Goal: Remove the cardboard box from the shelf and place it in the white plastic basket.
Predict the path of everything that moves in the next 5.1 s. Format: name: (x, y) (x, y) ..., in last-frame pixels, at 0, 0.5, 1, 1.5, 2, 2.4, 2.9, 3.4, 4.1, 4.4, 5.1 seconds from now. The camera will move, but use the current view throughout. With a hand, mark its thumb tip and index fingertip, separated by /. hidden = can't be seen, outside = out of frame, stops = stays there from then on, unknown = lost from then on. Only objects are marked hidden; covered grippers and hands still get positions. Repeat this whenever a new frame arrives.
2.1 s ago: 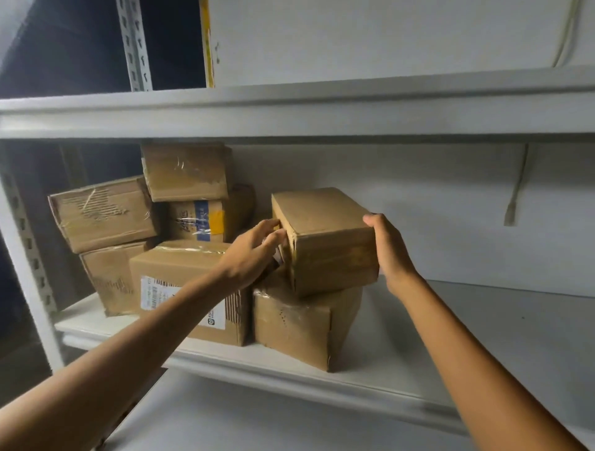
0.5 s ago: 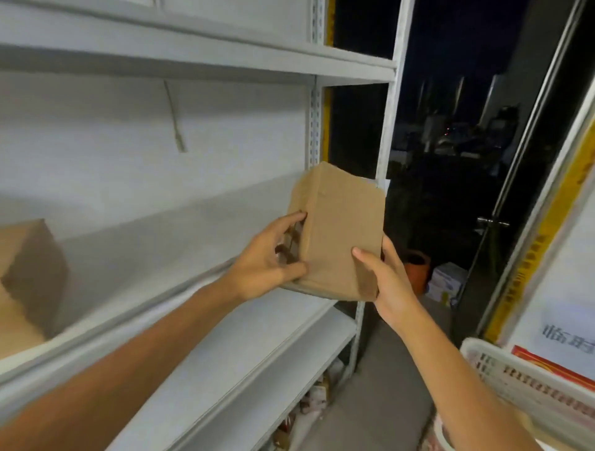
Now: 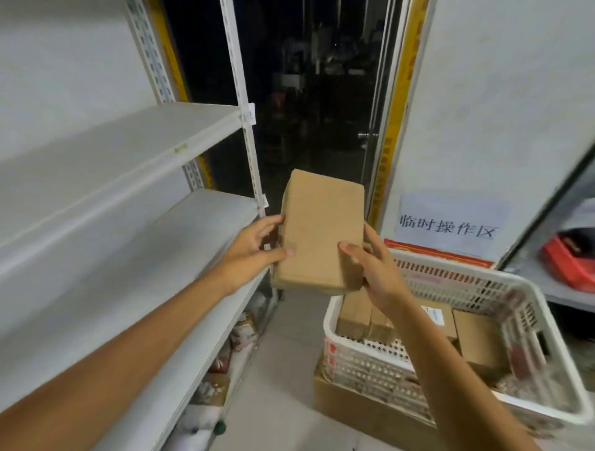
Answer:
plain brown cardboard box: (321, 231) (390, 246) (390, 256) (395, 289) (393, 314) (367, 332) (367, 346) (364, 338) (412, 312) hidden hidden
left hand: (296, 253)/(289, 217) (361, 266)/(359, 244) (373, 278)/(366, 264) (384, 317)/(375, 296) (378, 332)/(382, 314) (373, 339)/(371, 337) (361, 355)/(361, 343) (366, 345)/(367, 344) (334, 229)/(330, 218) (206, 209)/(207, 195) unknown
right hand: (341, 243)/(350, 219) (400, 266)/(406, 250) (386, 270)/(404, 259) (386, 315)/(391, 285) (396, 339)/(382, 307) (383, 364)/(363, 329) (386, 367)/(384, 339) (379, 363)/(380, 347) (355, 225)/(346, 217) (252, 189)/(234, 161) outside

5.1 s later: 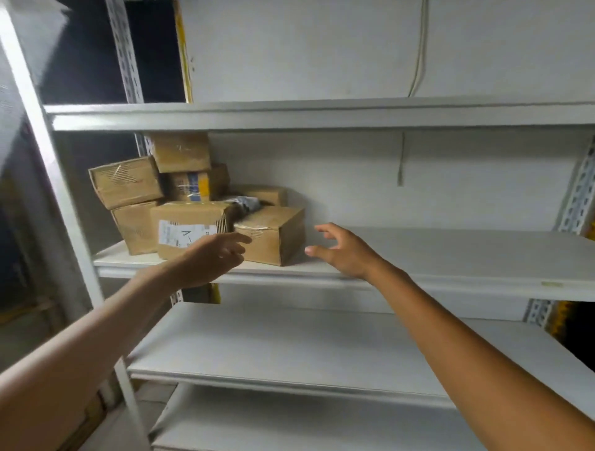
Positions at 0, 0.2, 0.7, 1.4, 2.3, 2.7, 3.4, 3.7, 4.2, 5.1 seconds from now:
cardboard box with torn taped patch: (271, 234) (271, 234) (275, 235) (287, 236) (291, 229) (291, 225) (292, 222) (322, 225) (567, 325) hidden
left hand: (241, 257)/(252, 241) (231, 246)/(242, 232) (267, 232)/(275, 214) (279, 223)/(288, 216) (279, 233)/(272, 217) (274, 241)/(272, 218) (269, 247)/(264, 215) (299, 240)/(293, 211) (533, 349)/(512, 278) unknown
right hand: (305, 248)/(313, 225) (291, 240)/(297, 223) (290, 216)/(297, 211) (300, 217)/(301, 216) (309, 219)/(315, 207) (309, 223)/(314, 209) (296, 239)/(316, 219) (327, 243)/(350, 224) (588, 370)/outside unknown

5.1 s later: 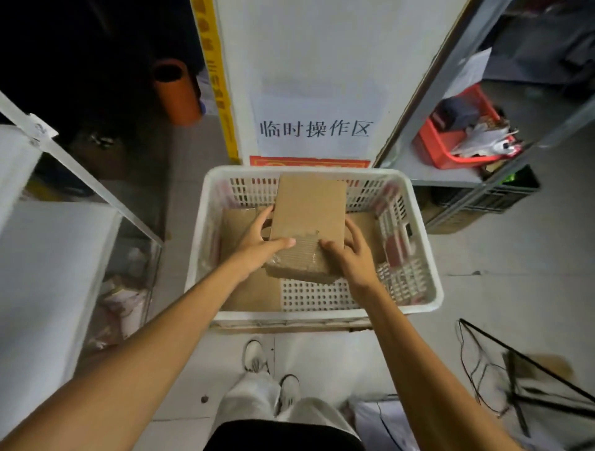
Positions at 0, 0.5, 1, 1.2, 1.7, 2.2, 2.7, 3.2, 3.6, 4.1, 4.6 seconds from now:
cardboard box with torn taped patch: (308, 225) (322, 251) (321, 266) (314, 272) (309, 273) (307, 282) stops
left hand: (296, 239)/(272, 203) (318, 266)/(293, 246) (319, 278)/(297, 263) (311, 287)/(291, 269) (298, 290)/(285, 266) (300, 260)/(302, 242) (212, 170)/(218, 150) unknown
right hand: (321, 242)/(336, 217) (335, 259)/(345, 244) (333, 273)/(339, 258) (324, 279)/(332, 266) (322, 286)/(327, 273) (320, 260)/(327, 251) (247, 168)/(251, 141) unknown

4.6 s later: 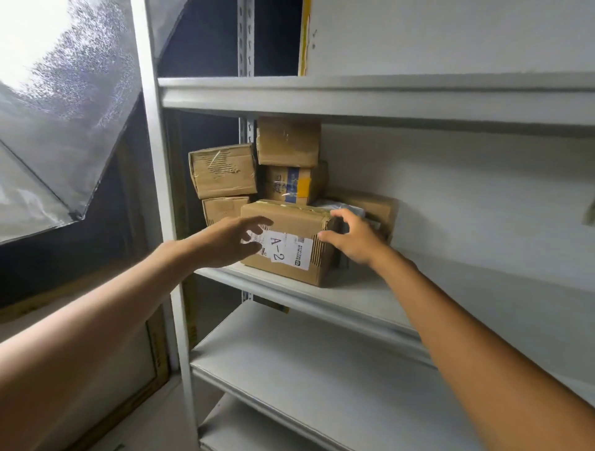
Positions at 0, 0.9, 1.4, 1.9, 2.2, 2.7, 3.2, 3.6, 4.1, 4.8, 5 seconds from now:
cardboard box labeled A-2: (288, 242) (282, 239) (322, 256) (513, 341) outside hidden hidden hidden hidden hidden hidden
left hand: (259, 244)/(274, 220) (264, 243)/(262, 205) (291, 259)/(282, 223) (446, 327)/(439, 271) outside outside unknown
right hand: (317, 233)/(328, 212) (295, 233)/(315, 216) (343, 265)/(376, 233) (563, 377)/outside outside unknown

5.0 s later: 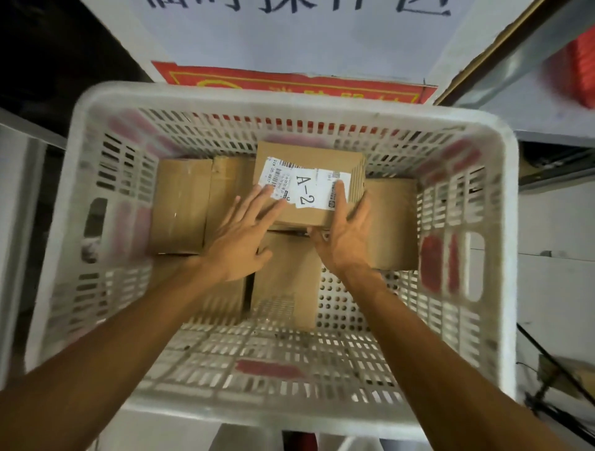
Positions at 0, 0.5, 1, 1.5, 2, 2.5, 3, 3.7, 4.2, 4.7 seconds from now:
cardboard box labeled A-2: (308, 186) (297, 214) stops
left hand: (265, 246)/(282, 195) (219, 224)/(244, 165) unknown
right hand: (310, 227)/(342, 180) (293, 242)/(325, 199) unknown

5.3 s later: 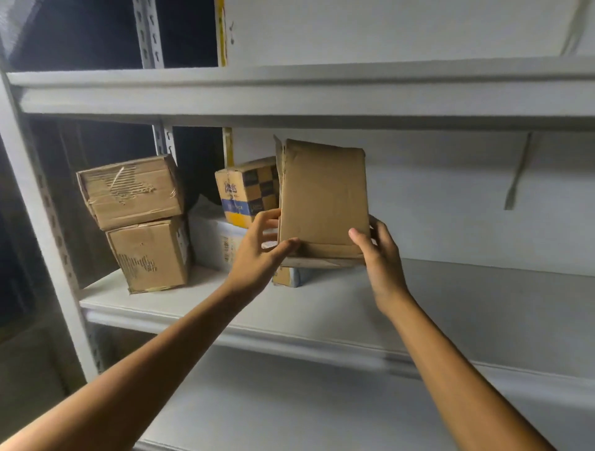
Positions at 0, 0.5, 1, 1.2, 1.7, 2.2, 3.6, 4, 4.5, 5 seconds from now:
brown cardboard box with loose flap: (322, 203) (454, 268) outside hidden hidden hidden hidden hidden hidden hidden
left hand: (300, 235)/(287, 211) (415, 301)/(408, 269) outside unknown
right hand: (349, 231)/(353, 214) (481, 311)/(500, 287) unknown

